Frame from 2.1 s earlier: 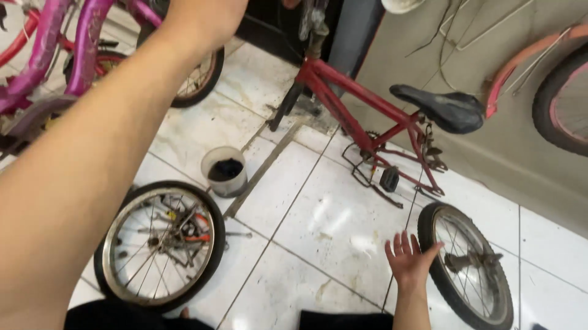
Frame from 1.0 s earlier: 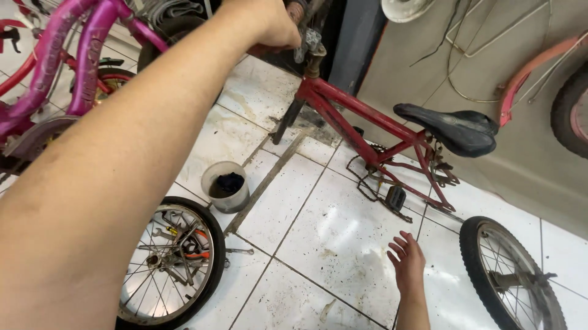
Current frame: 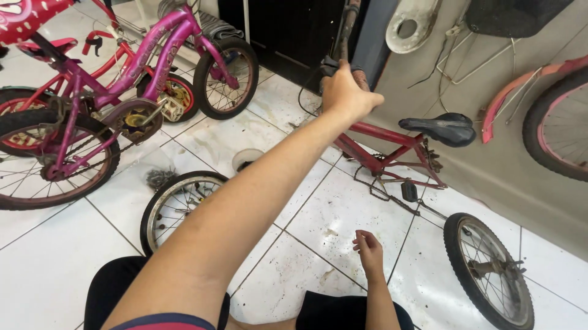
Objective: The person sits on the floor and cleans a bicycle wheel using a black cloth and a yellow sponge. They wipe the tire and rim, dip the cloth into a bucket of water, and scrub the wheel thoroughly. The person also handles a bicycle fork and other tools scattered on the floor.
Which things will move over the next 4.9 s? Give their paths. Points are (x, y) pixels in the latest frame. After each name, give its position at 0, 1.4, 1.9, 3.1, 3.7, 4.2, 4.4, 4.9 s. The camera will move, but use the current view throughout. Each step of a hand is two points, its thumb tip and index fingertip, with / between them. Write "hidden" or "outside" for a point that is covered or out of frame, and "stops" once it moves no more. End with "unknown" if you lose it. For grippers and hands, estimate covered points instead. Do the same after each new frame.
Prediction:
red bicycle frame with black fork: (363, 149) (357, 154) (371, 172) (376, 190) (377, 187) (382, 190) (379, 191) (377, 191)
small spoked wheel with silver rim: (182, 211) (182, 211) (182, 211) (196, 219) (179, 200) (257, 236) (284, 250) (269, 243)
left hand: (378, 103)/(348, 69) (455, 163)/(410, 107) (390, 308)/(433, 276) (235, 246)/(228, 229) (197, 226)/(181, 210) (266, 269)/(257, 247) (283, 287)/(280, 262) (257, 268)/(262, 249)
right hand: (358, 233)/(355, 234) (322, 172)/(330, 180) (342, 196)/(332, 214) (364, 228)/(340, 236) (365, 228)/(343, 240) (368, 230)/(350, 241) (368, 230)/(351, 241) (369, 229)/(348, 238)

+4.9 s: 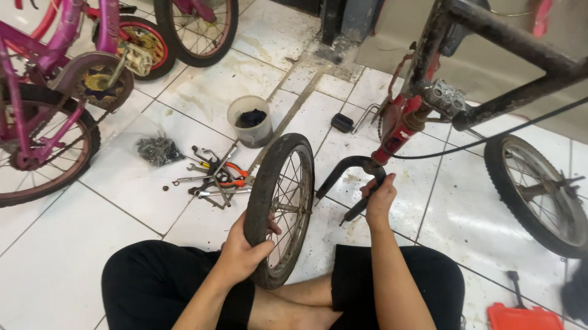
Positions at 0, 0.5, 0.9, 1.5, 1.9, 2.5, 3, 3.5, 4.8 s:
small spoked wheel with silver rim: (280, 209) (212, 195) (202, 169) (221, 187) (227, 198) (227, 193) (223, 191) stops
left hand: (269, 241)/(272, 219) (223, 214)/(211, 195) (229, 192)/(210, 173) (256, 217)/(248, 198) (261, 236)/(260, 217) (266, 227)/(261, 208) (125, 225)/(120, 226) (142, 220)/(129, 220) (147, 219)/(134, 218)
right hand: (395, 173)/(370, 186) (394, 173)/(366, 190) (394, 172)/(367, 190) (392, 175)/(366, 192) (391, 175)/(367, 190) (399, 212)/(387, 212) (248, 116)/(242, 108) (251, 131)/(258, 122) (237, 127)/(241, 116)

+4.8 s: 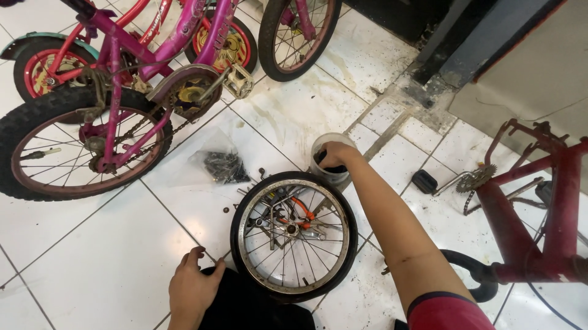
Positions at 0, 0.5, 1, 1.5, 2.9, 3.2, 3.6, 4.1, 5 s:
black cloth: (324, 159) (325, 155) (321, 154) (324, 157) (322, 152) (325, 150) (326, 151) (323, 152) (383, 246)
right hand: (320, 167)/(322, 151) (330, 159)/(329, 149) (320, 155)/(331, 155) (314, 149)/(327, 144) (321, 145)/(326, 159) (314, 154)/(331, 147) (320, 150)/(327, 155) (318, 150)/(328, 161) (386, 246)/(392, 226)

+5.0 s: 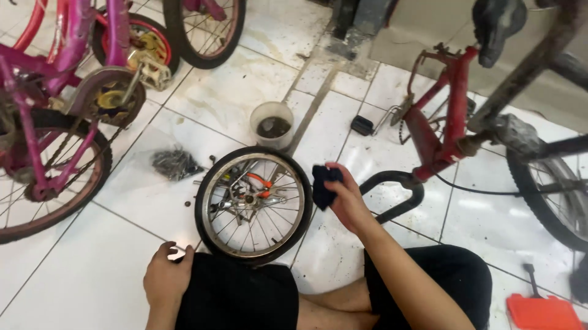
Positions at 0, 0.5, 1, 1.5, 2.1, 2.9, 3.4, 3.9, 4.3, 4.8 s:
red bicycle frame with black fork: (443, 133) (443, 133) (436, 140) (432, 144) (434, 146) (437, 146) (439, 148) (436, 146) (435, 148) (424, 146)
black cloth: (324, 185) (448, 194) (429, 200) (437, 206) (421, 216) (404, 224) (383, 224) (378, 232) (428, 199) (420, 214)
left hand: (190, 247)/(177, 246) (373, 212)/(356, 185) (431, 180)/(403, 182) (433, 179)/(406, 182) (439, 178)/(411, 181) (437, 182)/(413, 182) (438, 183)/(411, 186) (436, 182)/(410, 185) (436, 184)/(412, 184) (429, 180)/(406, 181)
right hand: (326, 184)/(327, 165) (434, 192)/(456, 182) (419, 199)/(436, 186) (429, 204)/(441, 192) (413, 216)/(425, 204) (408, 229)/(410, 216) (385, 230)/(388, 218) (378, 241)/(380, 229) (424, 207)/(443, 187) (424, 204)/(423, 195)

